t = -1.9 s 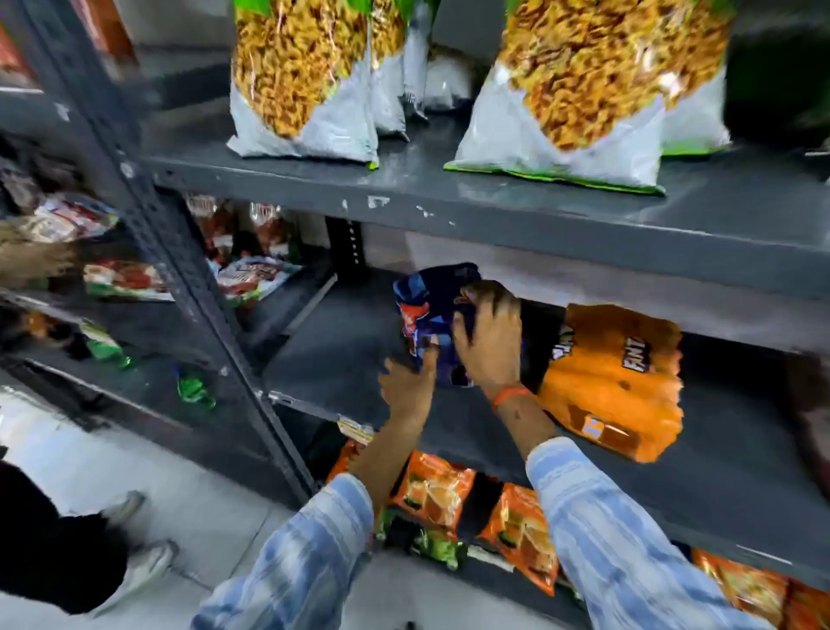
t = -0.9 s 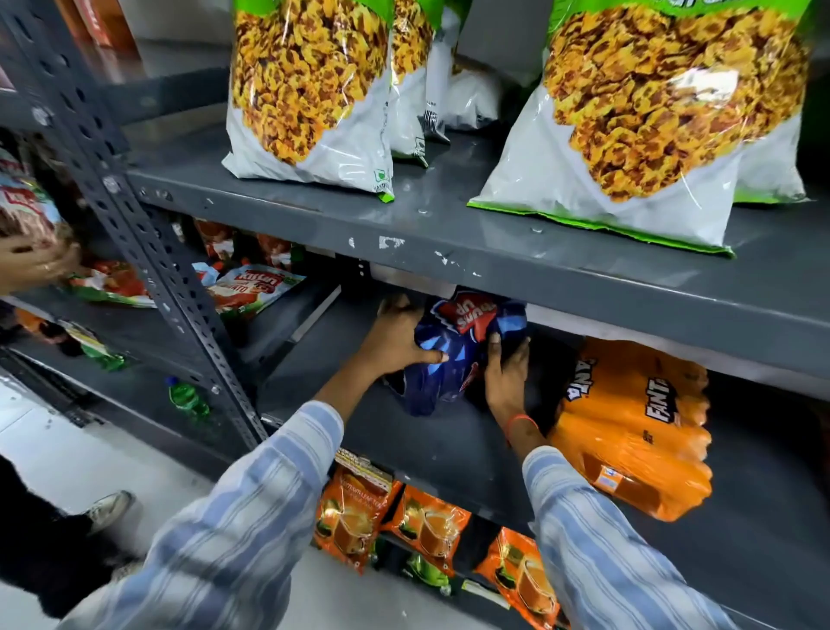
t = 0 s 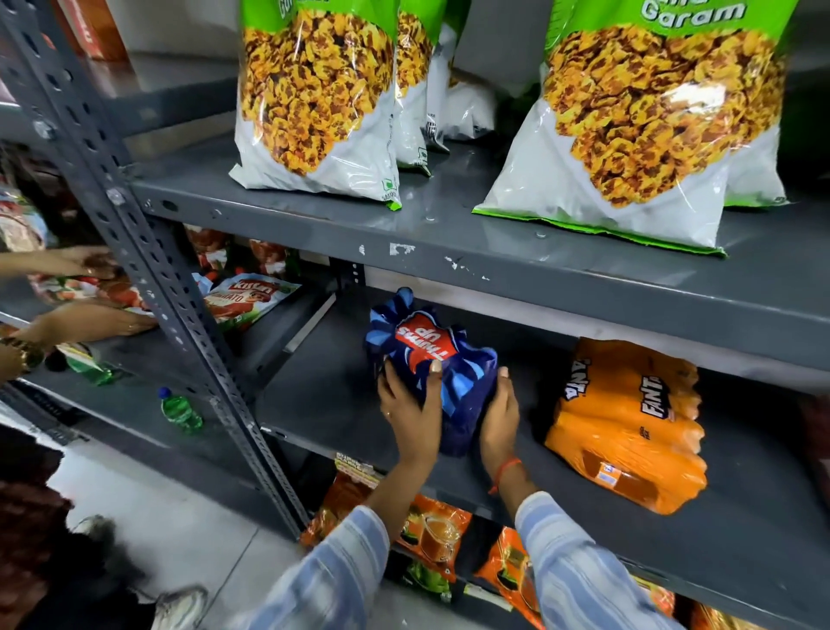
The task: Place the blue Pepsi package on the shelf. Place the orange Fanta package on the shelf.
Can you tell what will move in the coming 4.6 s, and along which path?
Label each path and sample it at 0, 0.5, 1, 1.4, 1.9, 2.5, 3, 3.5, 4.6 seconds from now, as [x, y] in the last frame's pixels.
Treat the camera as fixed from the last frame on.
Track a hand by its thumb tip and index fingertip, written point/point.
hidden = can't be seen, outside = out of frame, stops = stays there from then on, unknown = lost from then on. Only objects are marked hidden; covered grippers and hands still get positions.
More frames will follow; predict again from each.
blue Thums Up bottle pack: [434, 365] [420, 346] [401, 355] [381, 375] [347, 384] stops
orange Fanta bottle pack: [630, 423] [630, 423] [630, 423] [630, 423] [630, 423] [620, 419] [653, 404] [651, 422] [620, 446]
left hand: [439, 366]/[395, 358] [404, 361]/[366, 353] [355, 366]/[346, 342] [316, 377]/[317, 362] [317, 377]/[268, 355] [659, 422]/[605, 441] [666, 437]/[586, 374] [628, 428]/[585, 420] [589, 466]/[536, 385]
right hand: [495, 372]/[475, 378] [440, 384]/[443, 378] [452, 352]/[466, 342] [416, 391]/[447, 362] [409, 407]/[438, 375] [718, 416]/[712, 410] [684, 424]/[712, 410] [752, 436]/[708, 440] [753, 452]/[690, 422]

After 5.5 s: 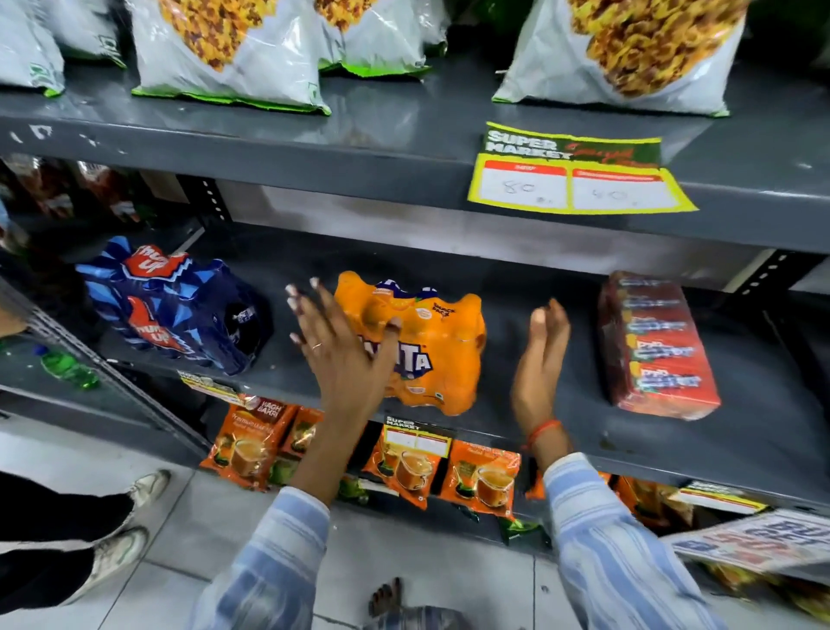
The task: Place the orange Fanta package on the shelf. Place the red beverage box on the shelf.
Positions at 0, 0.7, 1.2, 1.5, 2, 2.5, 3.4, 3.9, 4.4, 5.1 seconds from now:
red Maaza carton pack: [655, 344] [661, 344] [631, 324] [642, 334] [644, 338] [656, 341] [648, 361] [648, 367] [678, 413] [641, 411]
left hand: [393, 320]/[315, 284] [654, 380]/[632, 379] [605, 366]/[599, 355] [634, 368]/[618, 361] [662, 356]/[634, 354] [618, 366]/[618, 303] [653, 373]/[643, 328] [642, 375]/[592, 340] [659, 421]/[610, 369] [606, 420]/[578, 385]
right hand: [528, 310]/[543, 300] [686, 370]/[674, 362] [634, 360]/[648, 332] [679, 364]/[665, 352] [685, 377]/[670, 359] [762, 318]/[756, 323] [685, 404]/[674, 397] [756, 370]/[752, 367] [810, 431]/[805, 420] [771, 433]/[771, 425]

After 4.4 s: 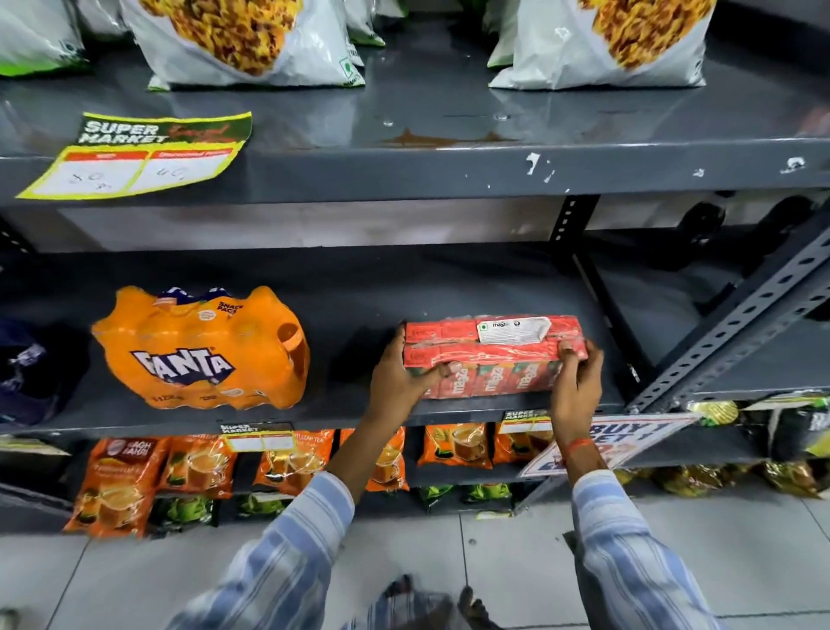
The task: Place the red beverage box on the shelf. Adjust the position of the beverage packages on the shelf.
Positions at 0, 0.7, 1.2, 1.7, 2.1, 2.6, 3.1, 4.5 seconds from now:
blue Thums Up bottle pack: [18, 372] [18, 372] [18, 372] [18, 372] [18, 372] [18, 372] [18, 372] [66, 352]
orange Fanta bottle pack: [202, 349] [202, 349] [202, 349] [202, 349] [205, 349] [226, 352] [245, 351] [245, 351]
red Maaza carton pack: [493, 356] [462, 361] [460, 357] [484, 358] stops
left hand: [453, 368]/[418, 330] [407, 378]/[386, 351] [407, 377]/[382, 355] [244, 359]/[180, 315] [162, 367]/[131, 343] [180, 378]/[152, 352] outside outside
right hand: [569, 347]/[572, 339] [535, 356]/[545, 349] [532, 350]/[543, 343] [335, 328]/[379, 296] [209, 349]/[280, 319] [238, 351]/[298, 321] [20, 327]/[64, 284] outside/[35, 313]

